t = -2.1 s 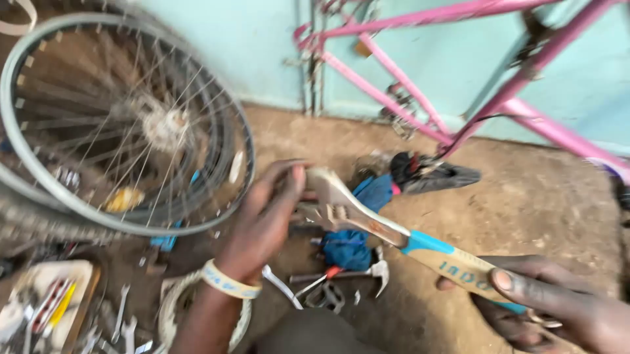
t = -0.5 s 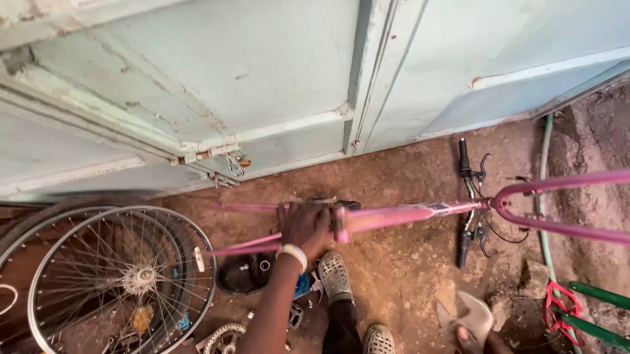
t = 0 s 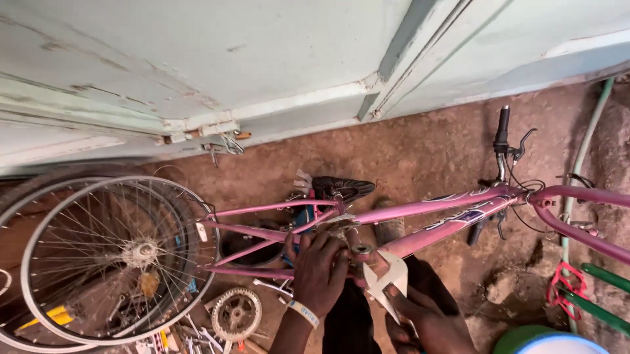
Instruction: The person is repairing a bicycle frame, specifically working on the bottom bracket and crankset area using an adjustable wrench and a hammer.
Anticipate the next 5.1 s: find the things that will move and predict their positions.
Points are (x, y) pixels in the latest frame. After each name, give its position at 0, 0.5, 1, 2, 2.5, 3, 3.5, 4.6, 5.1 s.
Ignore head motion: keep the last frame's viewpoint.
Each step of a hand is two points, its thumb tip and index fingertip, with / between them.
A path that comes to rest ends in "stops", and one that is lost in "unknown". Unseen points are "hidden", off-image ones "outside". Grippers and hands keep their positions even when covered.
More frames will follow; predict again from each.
large adjustable wrench: (392, 287) (387, 314) outside outside outside outside outside outside outside
pink bicycle frame: (354, 221) (341, 235) (321, 259) (306, 264) (310, 262) stops
left hand: (345, 252)/(344, 260) (344, 285)/(347, 291) (327, 333)/(330, 330) (319, 337)/(320, 339) (321, 338)/(320, 338) (321, 336)/(320, 338) (321, 333)/(319, 337) (322, 338)/(320, 339) outside/(324, 345)
right hand: (387, 286)/(378, 297) (390, 309)/(385, 333) outside outside outside outside (354, 349)/outside outside outside

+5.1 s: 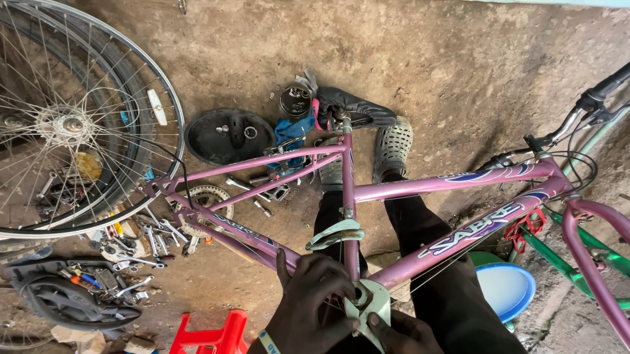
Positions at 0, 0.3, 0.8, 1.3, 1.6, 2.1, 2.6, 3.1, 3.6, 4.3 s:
left hand: (358, 327)/(350, 303) (361, 337)/(353, 302) (358, 334)/(342, 298) (349, 331)/(341, 300) (341, 323)/(343, 307) (354, 331)/(340, 305) (349, 327)/(344, 302) (351, 322)/(341, 304) stops
right hand: (372, 317)/(363, 307) (372, 311)/(363, 310) (371, 324)/(359, 317) (369, 325)/(366, 318) (361, 328)/(358, 311) (365, 324)/(358, 311) (365, 323)/(355, 307) (369, 320)/(357, 316) (370, 326)/(361, 312) (375, 321)/(363, 305)

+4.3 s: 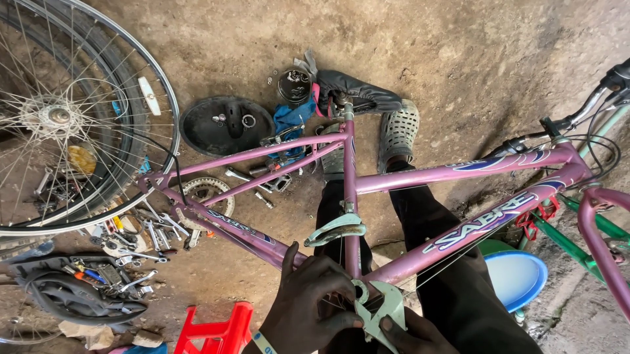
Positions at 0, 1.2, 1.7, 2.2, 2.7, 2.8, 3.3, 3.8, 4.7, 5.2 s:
large adjustable wrench: (382, 317) (433, 269) (433, 268) (427, 273) (401, 300) (399, 301) (385, 303) (381, 313) (391, 308) (389, 305)
pink bicycle frame: (351, 187) (388, 146) (393, 144) (401, 143) (373, 171) (373, 172) (358, 182) (351, 193) (355, 189) (355, 187)
left hand: (364, 322)/(352, 303) (398, 260)/(435, 264) (396, 287)/(426, 261) (411, 291)/(428, 270) (389, 308)/(397, 301) (399, 311)/(393, 301) (379, 314)/(375, 302) (370, 328)/(368, 306) (375, 317)/(373, 296) (378, 321)/(374, 293)
right hand: (385, 318)/(371, 300) (435, 269)/(412, 255) (437, 274)/(406, 258) (426, 280)/(398, 259) (398, 302)/(377, 279) (397, 306)/(379, 287) (384, 303)/(370, 284) (386, 315)/(369, 308) (386, 297)/(379, 314) (390, 289)/(371, 293)

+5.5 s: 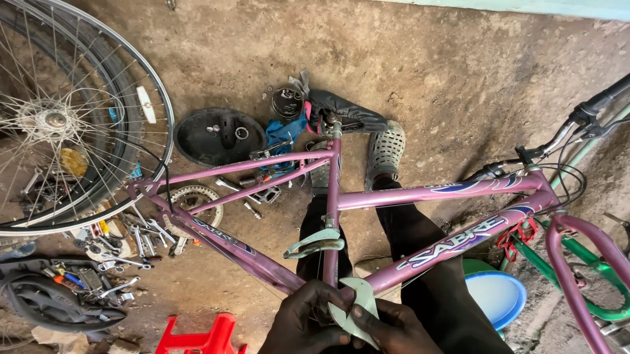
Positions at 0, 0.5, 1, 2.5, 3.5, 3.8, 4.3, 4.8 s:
left hand: (349, 334)/(341, 307) (345, 338)/(341, 301) (345, 335)/(348, 274) (346, 326)/(337, 288) (341, 319)/(335, 287) (348, 325)/(338, 290) (352, 322)/(342, 290) (357, 324)/(345, 297)
right hand: (354, 307)/(342, 312) (361, 327)/(345, 304) (363, 324)/(346, 314) (361, 306)/(349, 305) (363, 309)/(350, 304) (361, 303)/(344, 304) (360, 305)/(346, 301) (360, 307)/(347, 292)

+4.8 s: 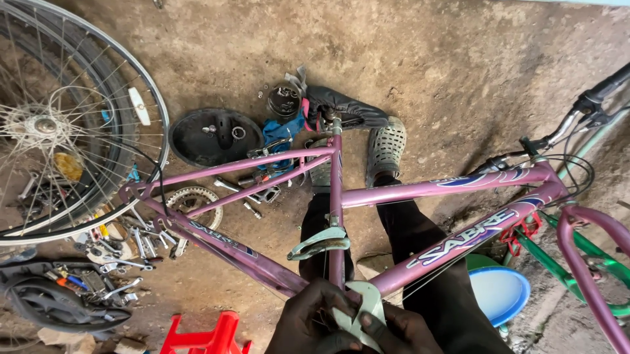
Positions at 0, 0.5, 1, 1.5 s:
large adjustable wrench: (362, 319) (377, 273) (369, 266) (371, 271)
left hand: (359, 341)/(346, 311) (318, 220)/(361, 216) (275, 230)/(364, 205) (339, 229)/(360, 229)
right hand: (362, 318)/(348, 301) (378, 280)/(366, 280) (381, 275)/(381, 281) (375, 281)/(387, 250)

